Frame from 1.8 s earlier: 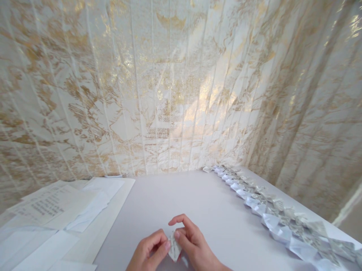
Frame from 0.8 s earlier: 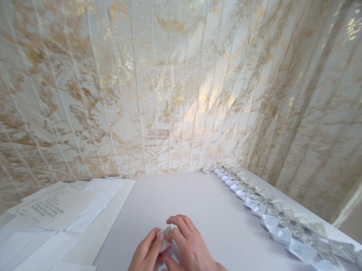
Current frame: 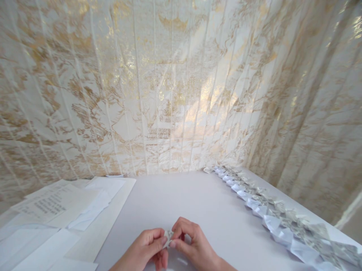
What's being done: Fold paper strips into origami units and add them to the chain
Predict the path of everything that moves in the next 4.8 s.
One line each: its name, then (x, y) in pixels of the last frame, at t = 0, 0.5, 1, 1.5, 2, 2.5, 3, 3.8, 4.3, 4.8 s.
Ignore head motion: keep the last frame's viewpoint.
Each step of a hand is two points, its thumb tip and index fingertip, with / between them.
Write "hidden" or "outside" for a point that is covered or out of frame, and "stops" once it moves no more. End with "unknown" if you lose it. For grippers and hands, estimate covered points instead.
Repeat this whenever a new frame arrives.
small folded printed paper origami unit: (168, 239) (168, 243) (167, 242) (169, 240) (170, 240) (170, 235) (170, 235) (168, 243) (169, 233) (169, 228)
left hand: (170, 233)/(168, 249) (172, 238)/(168, 253) (171, 236)/(167, 252) (174, 242)/(174, 255) (173, 241)/(171, 253) (172, 237)/(165, 254) (166, 230)/(166, 232) (169, 238)/(163, 245) (165, 227)/(166, 230) (163, 226)/(162, 230)
right hand: (168, 243)/(175, 250) (170, 245)/(170, 242) (167, 243)/(172, 249) (170, 238)/(174, 241) (171, 237)/(172, 234) (172, 237)/(171, 232) (173, 237)/(172, 235) (171, 240)/(171, 244) (171, 231)/(175, 239) (177, 220)/(180, 229)

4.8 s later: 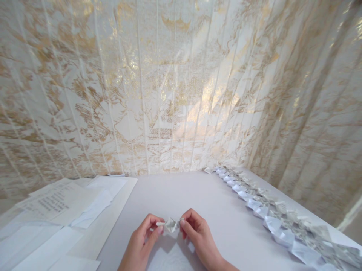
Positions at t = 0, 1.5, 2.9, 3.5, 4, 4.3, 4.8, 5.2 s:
small folded printed paper origami unit: (170, 227) (173, 229) (170, 240) (169, 238) (167, 239) (169, 240) (169, 236) (170, 240)
left hand: (165, 225)/(163, 229) (164, 227)/(164, 234) (158, 237)/(164, 236) (154, 243)/(164, 233) (154, 233)/(162, 230) (156, 249)/(164, 228) (155, 238)/(163, 236) (157, 242)/(165, 240)
right hand: (179, 219)/(182, 228) (178, 233)/(173, 225) (183, 236)/(173, 224) (183, 235)/(174, 223) (180, 244)/(170, 225) (183, 239)/(172, 221) (179, 244)/(171, 226) (180, 238)/(171, 226)

